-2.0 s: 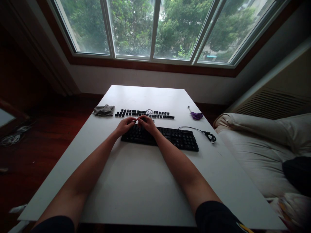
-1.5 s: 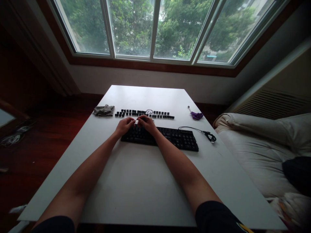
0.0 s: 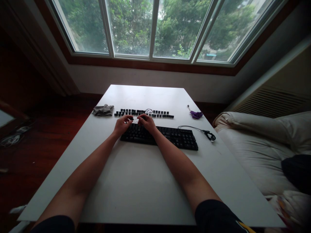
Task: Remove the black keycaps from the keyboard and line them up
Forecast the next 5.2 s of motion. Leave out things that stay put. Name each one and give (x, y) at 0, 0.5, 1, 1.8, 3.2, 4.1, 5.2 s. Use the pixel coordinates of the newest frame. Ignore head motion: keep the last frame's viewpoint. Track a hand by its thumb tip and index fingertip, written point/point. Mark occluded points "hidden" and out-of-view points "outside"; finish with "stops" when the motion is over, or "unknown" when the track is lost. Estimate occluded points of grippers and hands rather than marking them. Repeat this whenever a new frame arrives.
wire keycap puller: (138, 118) (137, 119) (137, 119) (137, 118) (147, 118) (142, 118) (140, 122)
black keycap: (130, 120) (124, 119) (124, 120) (125, 116) stops
left hand: (132, 121)/(133, 117) (123, 121)/(125, 119) (120, 122)/(124, 117) (122, 123)/(125, 116) (126, 123)/(129, 121) (133, 127)/(138, 126) (134, 127)/(138, 126)
right hand: (138, 117)/(138, 118) (138, 118)/(138, 119) (138, 118)/(138, 119) (138, 118)/(138, 119) (146, 120)/(145, 119) (142, 120)/(141, 117) (139, 125)/(140, 124)

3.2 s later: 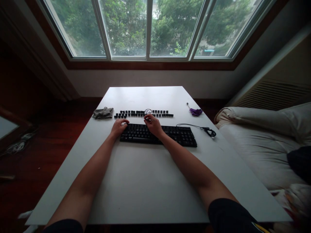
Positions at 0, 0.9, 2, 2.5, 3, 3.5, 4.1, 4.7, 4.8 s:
wire keycap puller: (146, 118) (142, 119) (139, 123) (141, 123) (142, 122) (141, 122) (145, 119) stops
left hand: (126, 125)/(129, 123) (133, 129)/(138, 127) (134, 128)/(138, 127) (137, 128)/(140, 125) (138, 128)/(141, 125) (138, 125)/(139, 126) (139, 126)/(141, 122) (139, 125)/(137, 124) (139, 125)/(137, 124)
right hand: (145, 121)/(145, 120) (142, 121)/(140, 118) (139, 126)/(139, 125) (142, 122)/(143, 122) (142, 122)/(142, 121) (141, 123)/(143, 122) (145, 119)/(147, 119) stops

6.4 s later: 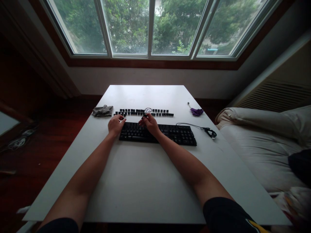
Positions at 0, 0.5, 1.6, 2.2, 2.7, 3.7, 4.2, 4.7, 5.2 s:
black keycap: (121, 118) (119, 120) (124, 120) (126, 119) (126, 117) (128, 116) stops
left hand: (125, 119)/(123, 119) (123, 121)/(121, 121) (121, 122)/(123, 118) (122, 121)/(125, 117) (123, 122)/(126, 116) (124, 120)/(128, 118) (125, 121)/(130, 119) (126, 125)/(130, 122) (126, 125)/(130, 122)
right hand: (143, 117)/(145, 118) (143, 118)/(144, 118) (142, 118)/(144, 119) (142, 118)/(144, 119) (142, 118)/(143, 119) (142, 119)/(143, 119) (142, 118)/(144, 119) (142, 119)/(142, 119) (139, 125)/(140, 126)

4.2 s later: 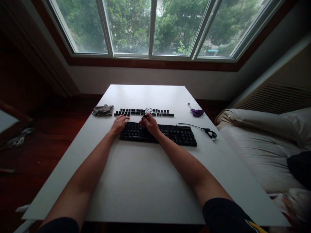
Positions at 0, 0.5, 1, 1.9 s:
right hand: (143, 118)/(144, 118) (142, 119)/(143, 119) (140, 125)/(140, 126) (143, 120)/(143, 121)

